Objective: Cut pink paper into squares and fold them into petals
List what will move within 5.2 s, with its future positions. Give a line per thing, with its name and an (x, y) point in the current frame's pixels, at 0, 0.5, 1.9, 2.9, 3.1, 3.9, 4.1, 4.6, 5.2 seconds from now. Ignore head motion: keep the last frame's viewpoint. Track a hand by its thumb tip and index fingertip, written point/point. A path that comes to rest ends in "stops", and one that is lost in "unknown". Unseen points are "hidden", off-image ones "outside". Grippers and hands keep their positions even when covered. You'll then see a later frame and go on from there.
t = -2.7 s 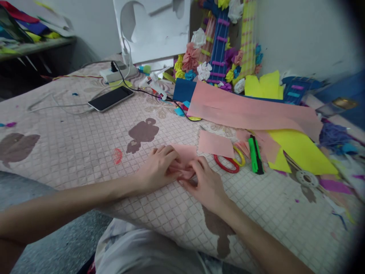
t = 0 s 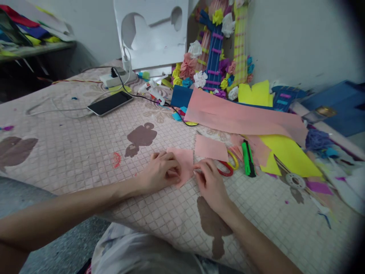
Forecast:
pink paper square: (184, 165) (182, 165) (181, 152) (186, 163) stops
left hand: (177, 178)/(178, 175) (172, 169)/(175, 170) (183, 157)/(180, 163) (175, 160)/(180, 163) (173, 160)/(182, 163) (177, 171)/(176, 171) (176, 171)/(174, 171) (180, 166)/(177, 169) (180, 169)/(177, 168)
right hand: (197, 174)/(191, 172) (185, 197)/(176, 190) (196, 179)/(194, 169) (200, 177)/(191, 169) (200, 176)/(192, 176) (196, 174)/(194, 175) (194, 174)/(192, 176) (191, 171)/(192, 173) (192, 171)/(192, 173)

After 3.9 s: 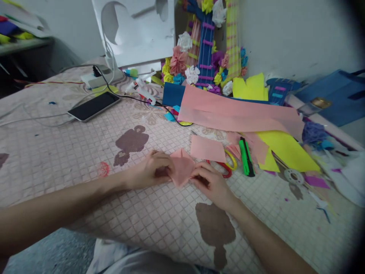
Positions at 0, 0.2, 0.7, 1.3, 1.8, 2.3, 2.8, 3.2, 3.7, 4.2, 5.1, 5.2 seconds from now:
left hand: (171, 179)/(170, 179) (170, 179)/(169, 179) (175, 174)/(172, 177) (175, 175)/(171, 175) (172, 181)/(171, 182) (175, 176)/(173, 176) (174, 175)/(173, 175) (174, 174)/(172, 174) (175, 177)/(175, 176) (177, 195)/(175, 176) (175, 175)/(175, 174) (175, 175)/(174, 174)
right hand: (192, 180)/(190, 182) (190, 180)/(188, 183) (187, 177)/(187, 179) (188, 177)/(188, 180) (189, 184)/(189, 186) (186, 178)/(188, 182) (186, 177)/(188, 181) (185, 177)/(188, 181) (187, 179)/(186, 181) (184, 189)/(185, 179) (186, 177)/(187, 180) (186, 177)/(187, 180)

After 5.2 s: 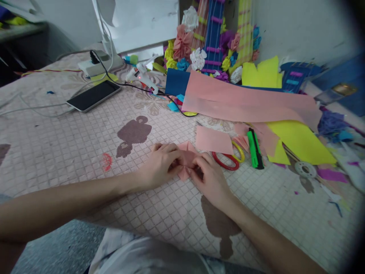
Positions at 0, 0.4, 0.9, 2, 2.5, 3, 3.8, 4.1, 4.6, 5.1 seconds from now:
pink paper square: (187, 160) (187, 160) (186, 162) (188, 156) (185, 159) (190, 169) (189, 164) stops
left hand: (180, 166)/(179, 165) (181, 167)/(180, 166) (179, 186)/(181, 167) (184, 179)/(189, 176) (181, 141)/(177, 141) (196, 153)/(190, 148) (181, 160)/(188, 146) (176, 155)/(178, 155) (178, 174)/(181, 174) (178, 170)/(179, 171)
right hand: (191, 168)/(192, 171) (192, 170)/(190, 171) (185, 183)/(188, 171) (206, 170)/(198, 166) (207, 163)/(203, 161) (200, 161)/(203, 164) (204, 168)/(204, 154) (210, 171)/(208, 162) (201, 179)/(197, 180) (200, 178)/(198, 180)

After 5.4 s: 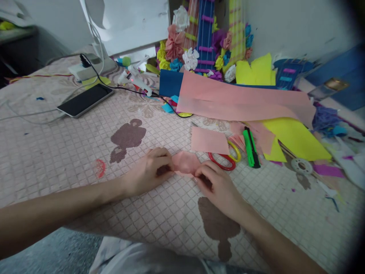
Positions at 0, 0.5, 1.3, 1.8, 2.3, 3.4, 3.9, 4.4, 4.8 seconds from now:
left hand: (172, 171)/(173, 172) (175, 169)/(172, 170) (174, 168)/(171, 170) (173, 169)/(172, 171) (176, 168)/(171, 169) (175, 168)/(170, 169) (175, 169)/(182, 171) (175, 169)/(182, 169) (178, 169)/(177, 166)
right hand: (199, 177)/(197, 181) (197, 175)/(197, 180) (195, 174)/(197, 179) (195, 174)/(197, 179) (193, 172)/(197, 179) (192, 172)/(197, 178) (196, 174)/(188, 171) (194, 188)/(184, 174) (203, 192)/(192, 177)

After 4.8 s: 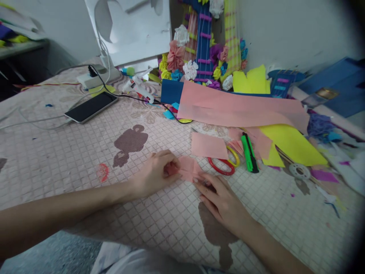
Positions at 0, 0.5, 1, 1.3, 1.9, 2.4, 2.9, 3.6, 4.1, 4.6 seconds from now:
pink paper square: (186, 169) (186, 168) (186, 168) (186, 168) (186, 168) (182, 154) (183, 168) stops
left hand: (179, 173)/(178, 170) (174, 171)/(177, 174) (174, 171)/(179, 173) (175, 171)/(178, 174) (181, 159)/(185, 155) (180, 152)/(176, 152) (171, 173)/(168, 165) (173, 172)/(177, 171) (172, 172)/(174, 174) (174, 169)/(175, 171)
right hand: (203, 196)/(192, 181) (203, 196)/(192, 180) (200, 197)/(191, 179) (203, 197)/(192, 182) (212, 160)/(204, 157) (202, 171)/(198, 166) (200, 177)/(190, 176) (200, 181)/(193, 182) (197, 180)/(195, 181) (195, 177)/(196, 181)

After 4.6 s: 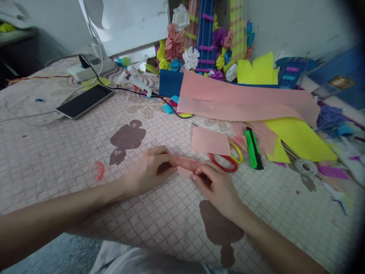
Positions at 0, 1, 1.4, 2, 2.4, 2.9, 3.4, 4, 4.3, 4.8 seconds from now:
left hand: (173, 167)/(175, 169) (174, 167)/(170, 170) (174, 166)/(171, 169) (173, 168)/(175, 168) (174, 168)/(179, 169) (172, 168)/(176, 168) (172, 167)/(183, 164) (175, 165)/(176, 166) (174, 157)/(176, 161) (173, 157)/(176, 157)
right hand: (196, 175)/(197, 179) (194, 173)/(197, 179) (194, 173)/(198, 179) (195, 174)/(194, 173) (202, 182)/(186, 169) (211, 190)/(192, 178) (196, 182)/(184, 171) (198, 169)/(193, 170) (197, 162)/(197, 165) (197, 161)/(196, 161)

